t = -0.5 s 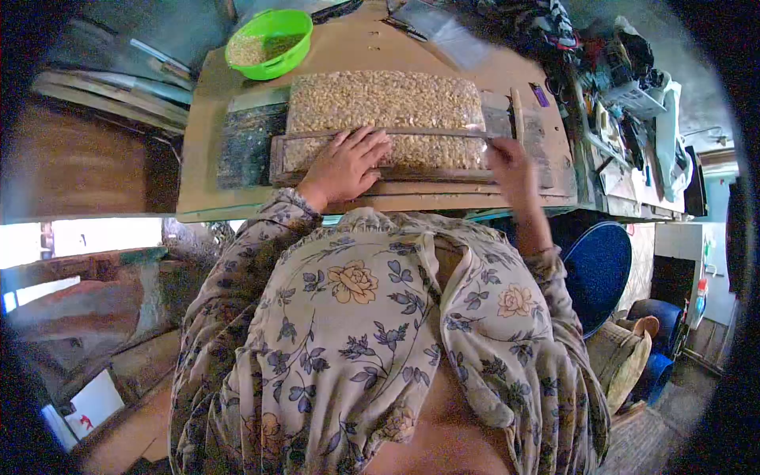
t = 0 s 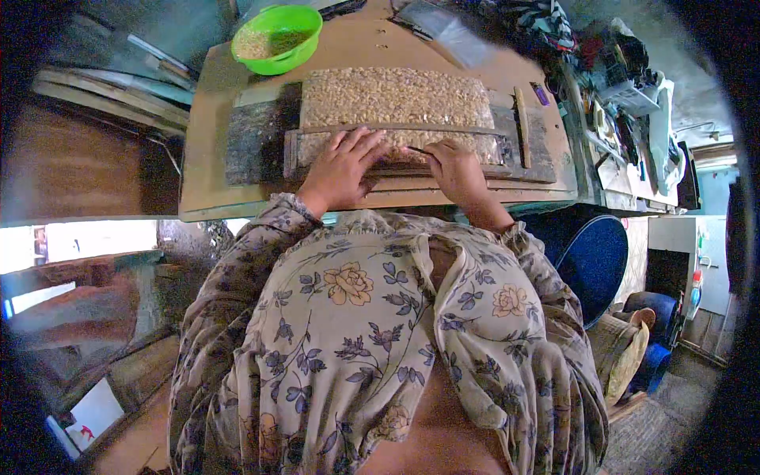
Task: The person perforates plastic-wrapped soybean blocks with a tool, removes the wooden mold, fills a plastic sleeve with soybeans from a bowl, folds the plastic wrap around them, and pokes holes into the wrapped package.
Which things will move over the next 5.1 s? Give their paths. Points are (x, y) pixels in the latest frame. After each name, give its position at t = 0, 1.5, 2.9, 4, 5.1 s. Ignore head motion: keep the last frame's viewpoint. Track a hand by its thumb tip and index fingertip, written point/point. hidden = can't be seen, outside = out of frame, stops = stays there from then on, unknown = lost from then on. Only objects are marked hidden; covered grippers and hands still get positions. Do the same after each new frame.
thin dark poking tool: (418, 150) (336, 148) (540, 122) (510, 161) (487, 160)
left hand: (374, 179)/(387, 143) (308, 194)/(303, 162) (409, 159)/(417, 123) (479, 174)/(495, 149) (429, 179)/(444, 138)
right hand: (430, 156)/(427, 147) (354, 157)/(357, 151) (540, 136)/(541, 132) (518, 174)/(518, 171) (495, 170)/(493, 165)

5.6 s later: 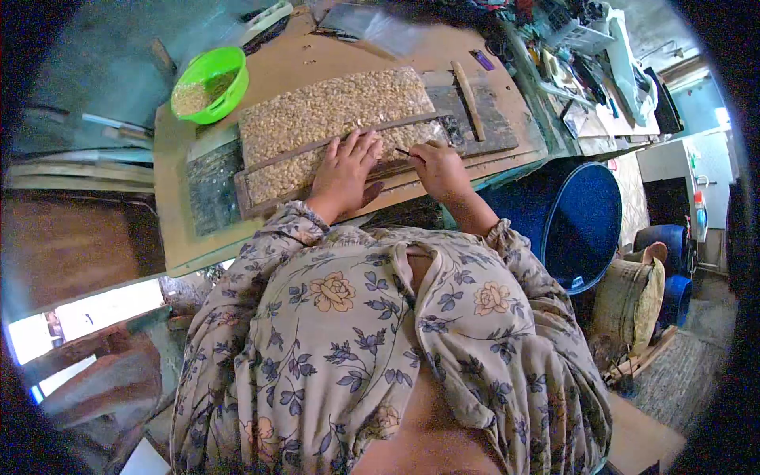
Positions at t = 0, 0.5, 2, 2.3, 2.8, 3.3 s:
thin dark poking tool: (404, 152) (547, 142) hidden hidden hidden hidden
rectangular wooden mold frame: (344, 162) (344, 162) (343, 148) (363, 186) (361, 181) (362, 177)
plastic-wrapped soybean block: (337, 163) (337, 163) (337, 163) (337, 163) (337, 163) (351, 148)
left hand: (376, 178)/(377, 141) (404, 183)/(414, 142) (241, 180)/(233, 182) (267, 232)/(247, 218) (265, 226)/(246, 215) (267, 217)/(248, 208)
right hand: (415, 158)/(414, 153) (543, 148)/(549, 148) (455, 118)/(469, 114) (468, 169)/(481, 160) (459, 169)/(474, 157) (459, 159)/(473, 148)

